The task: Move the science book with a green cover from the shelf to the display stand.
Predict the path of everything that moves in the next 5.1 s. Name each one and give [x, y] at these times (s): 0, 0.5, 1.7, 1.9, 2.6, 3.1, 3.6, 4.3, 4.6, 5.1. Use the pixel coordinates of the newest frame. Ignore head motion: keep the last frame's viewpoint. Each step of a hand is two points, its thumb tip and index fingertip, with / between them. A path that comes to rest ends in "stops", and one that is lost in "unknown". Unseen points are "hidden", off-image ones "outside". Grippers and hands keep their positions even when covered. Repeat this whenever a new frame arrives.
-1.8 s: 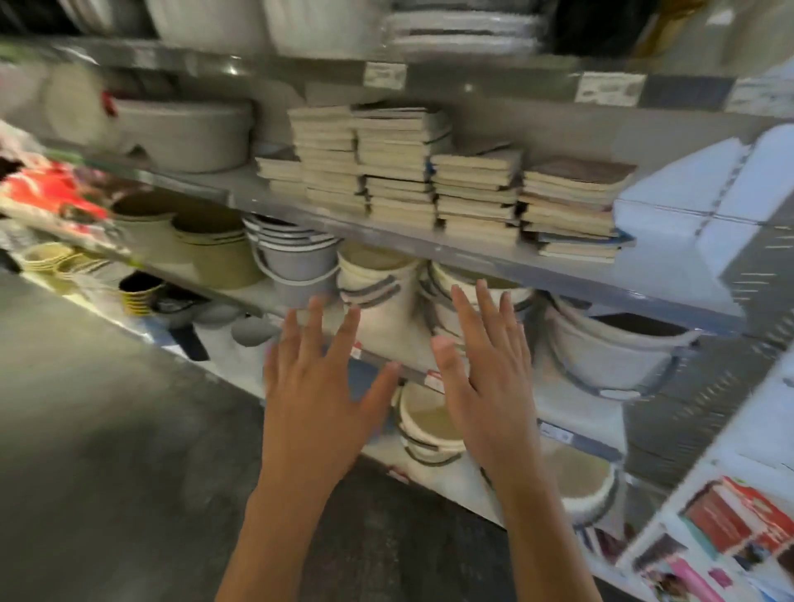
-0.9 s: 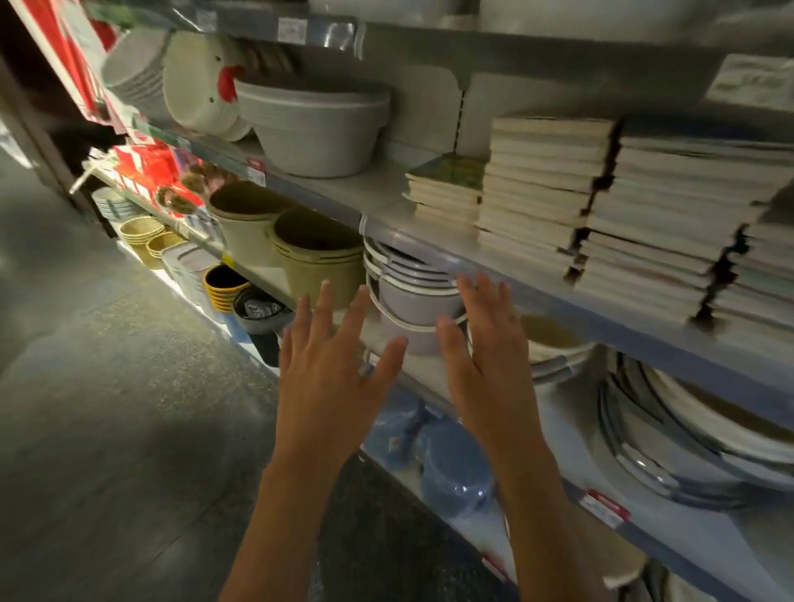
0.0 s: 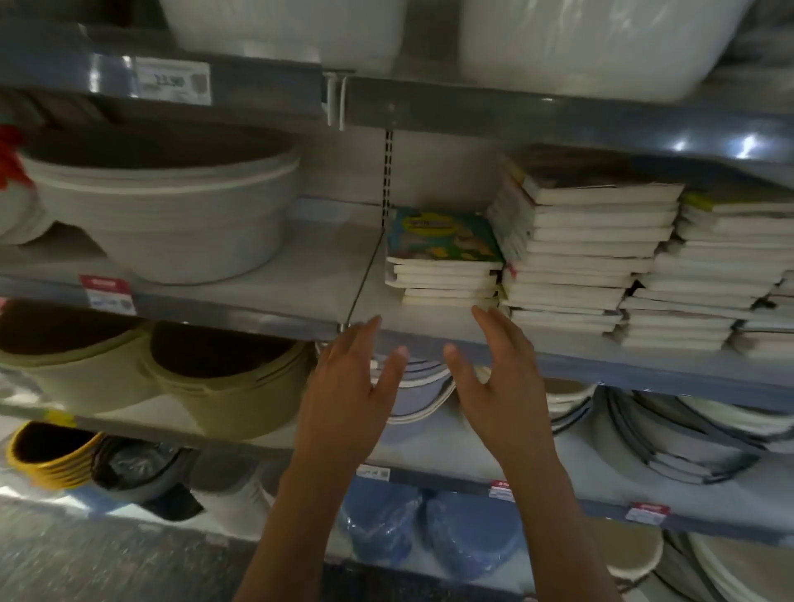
green science book with books bunched behind it: [443, 242] [443, 242] [435, 238] [432, 238] [421, 238] [413, 253] [411, 255] [398, 260] [396, 261] [450, 339]
left hand: [404, 349]/[382, 313] [405, 266]/[394, 251] [412, 288]/[413, 250] [405, 282]/[404, 243] [394, 236]/[394, 233] [390, 268]/[381, 247] [397, 271]/[386, 244] [381, 283]/[369, 243] [369, 300]/[354, 245] [414, 400]/[394, 307]
right hand: [448, 346]/[472, 305] [439, 279]/[462, 257] [440, 279]/[451, 257] [434, 275]/[444, 256] [440, 257]/[465, 242] [436, 278]/[460, 254] [423, 274]/[454, 250] [410, 294]/[442, 265] [403, 308]/[441, 271] [456, 411]/[515, 363]

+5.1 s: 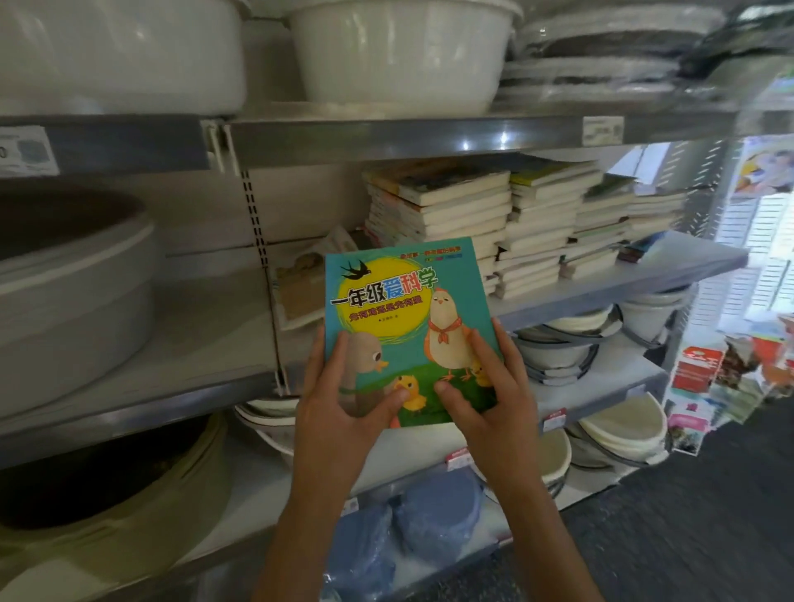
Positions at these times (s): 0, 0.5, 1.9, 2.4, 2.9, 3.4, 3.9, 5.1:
green science book with books bunched behind it: [409, 333] [757, 453] outside outside outside outside outside outside
left hand: [405, 396]/[346, 326] [756, 537]/[641, 421] outside outside outside outside outside outside
right hand: [442, 387]/[468, 331] [793, 515]/outside outside outside outside outside outside outside

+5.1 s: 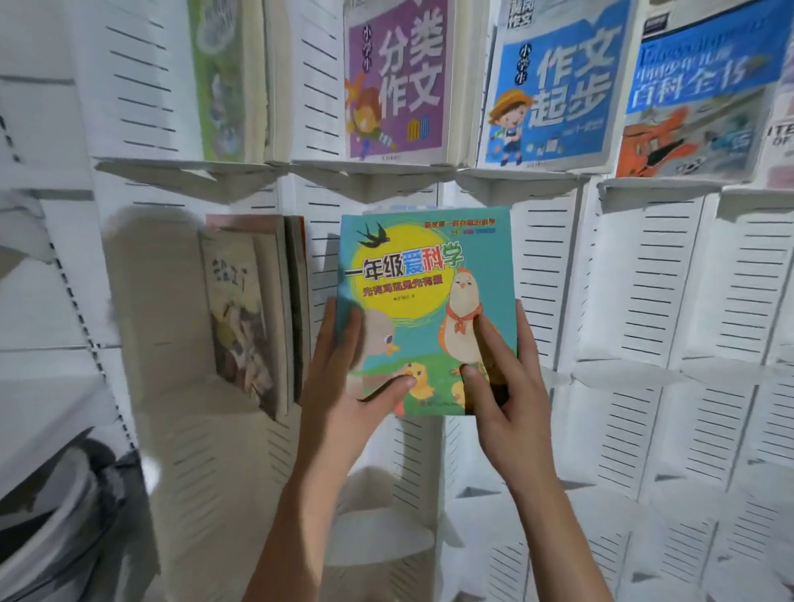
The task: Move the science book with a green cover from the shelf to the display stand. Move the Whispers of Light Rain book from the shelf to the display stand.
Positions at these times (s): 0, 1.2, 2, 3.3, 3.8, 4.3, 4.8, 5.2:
green science book with books bunched behind it: [427, 312] [410, 312] [408, 310] [401, 290] [401, 290] [401, 290] hidden hidden
left hand: [412, 375]/[358, 302] [392, 334]/[395, 307] [397, 329]/[393, 299] outside unknown
right hand: [473, 363]/[484, 312] [433, 365]/[454, 316] [433, 349]/[463, 305] outside unknown

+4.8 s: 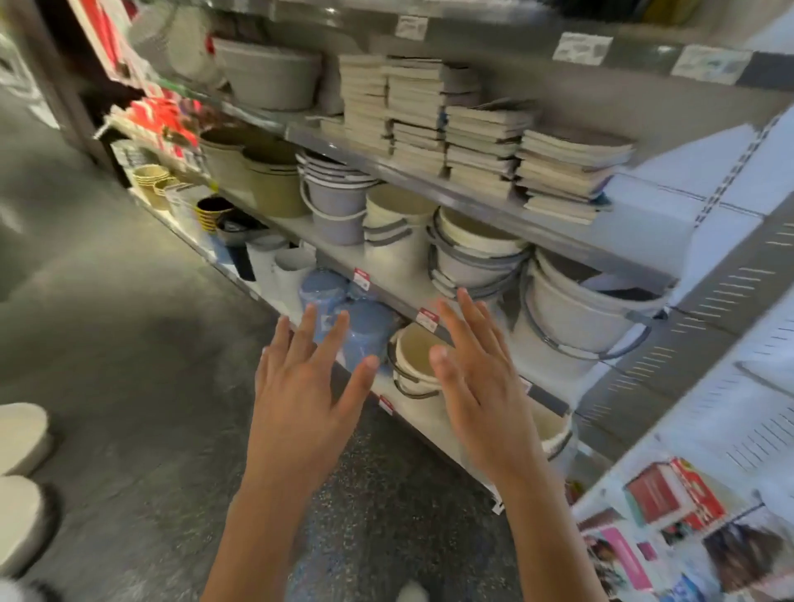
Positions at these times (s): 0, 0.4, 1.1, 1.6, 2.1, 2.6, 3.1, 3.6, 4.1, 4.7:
tan book with lion cover: [325, 120] [325, 120] [325, 120] [325, 120] [325, 120] [325, 120] [337, 103] stops
left hand: [371, 356]/[348, 304] [290, 221]/[275, 197] [245, 149]/[242, 139] [234, 110]/[241, 106] [274, 93]/[282, 89] [309, 95]/[316, 96] [330, 110]/[328, 113] [331, 116]/[335, 102] stops
right hand: [436, 344]/[438, 297] [339, 217]/[343, 193] [273, 144]/[280, 131] [254, 108]/[271, 103] [294, 91]/[312, 91] [323, 108]/[340, 101] [334, 116]/[351, 119] [331, 126]/[344, 121] [330, 115]/[343, 119] [335, 135]/[343, 121]

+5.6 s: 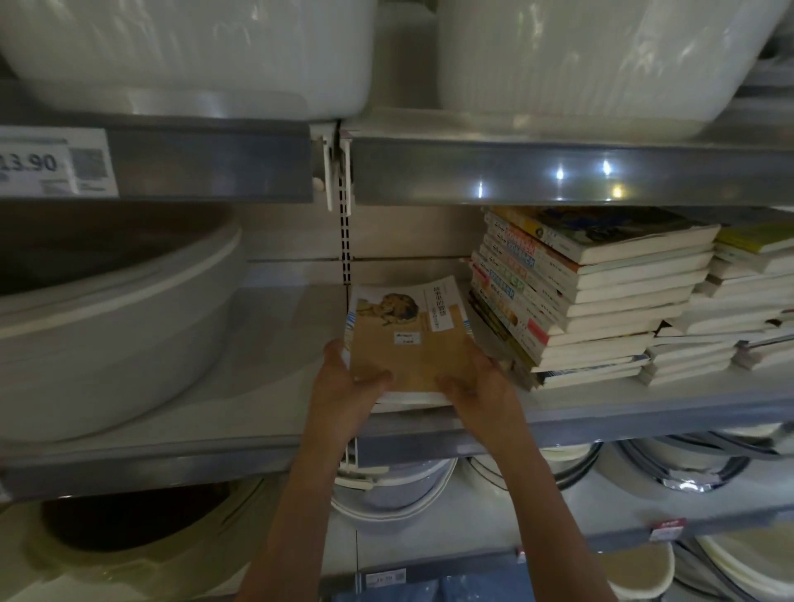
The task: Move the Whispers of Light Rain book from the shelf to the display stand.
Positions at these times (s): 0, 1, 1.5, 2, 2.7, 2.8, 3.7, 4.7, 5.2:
tan book with lion cover: [407, 341] [438, 399] outside outside outside outside outside outside outside
left hand: [392, 373]/[361, 338] [420, 485]/[368, 403] outside outside outside outside outside outside outside
right hand: [439, 377]/[459, 335] [496, 474]/[526, 415] outside unknown

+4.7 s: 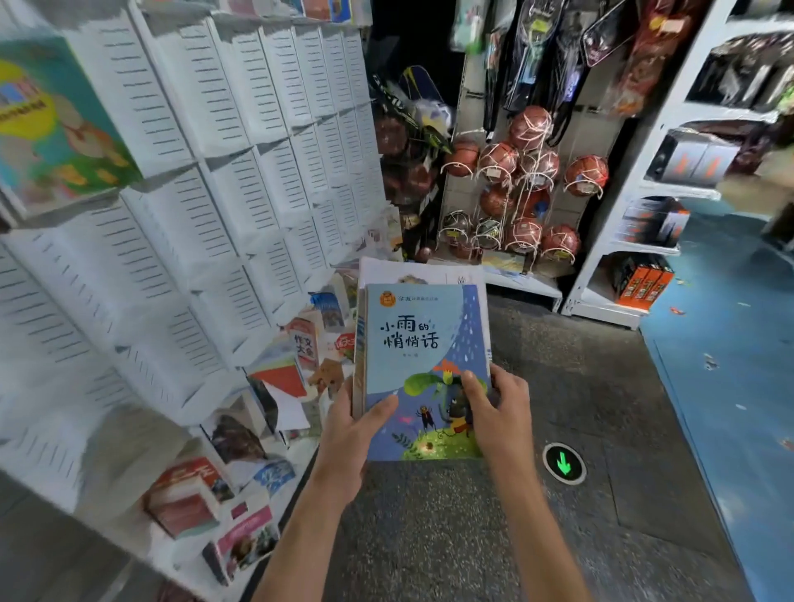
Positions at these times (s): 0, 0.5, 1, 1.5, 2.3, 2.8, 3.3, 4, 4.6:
tan book with lion cover: [422, 273] [390, 193] [378, 136] [284, 92] [164, 28] [132, 28] stops
blue Whispers of Light Rain book: [422, 372] [394, 267] [386, 192] [305, 153] [198, 100] [168, 101] [167, 99] [167, 101] [171, 94]
left hand: [397, 400]/[384, 368] [378, 294]/[367, 278] [370, 217]/[346, 192] [295, 183]/[263, 155] [194, 132]/[150, 102] [165, 129]/[120, 102] [167, 114]/[145, 120] [170, 109]/[151, 100] [193, 114]/[166, 114]
right hand: [466, 368]/[470, 363] [412, 294]/[428, 260] [397, 215]/[406, 188] [318, 176]/[323, 147] [220, 122]/[226, 91] [187, 129]/[192, 97] [192, 131]/[189, 103] [194, 135]/[194, 98] [207, 132]/[198, 108]

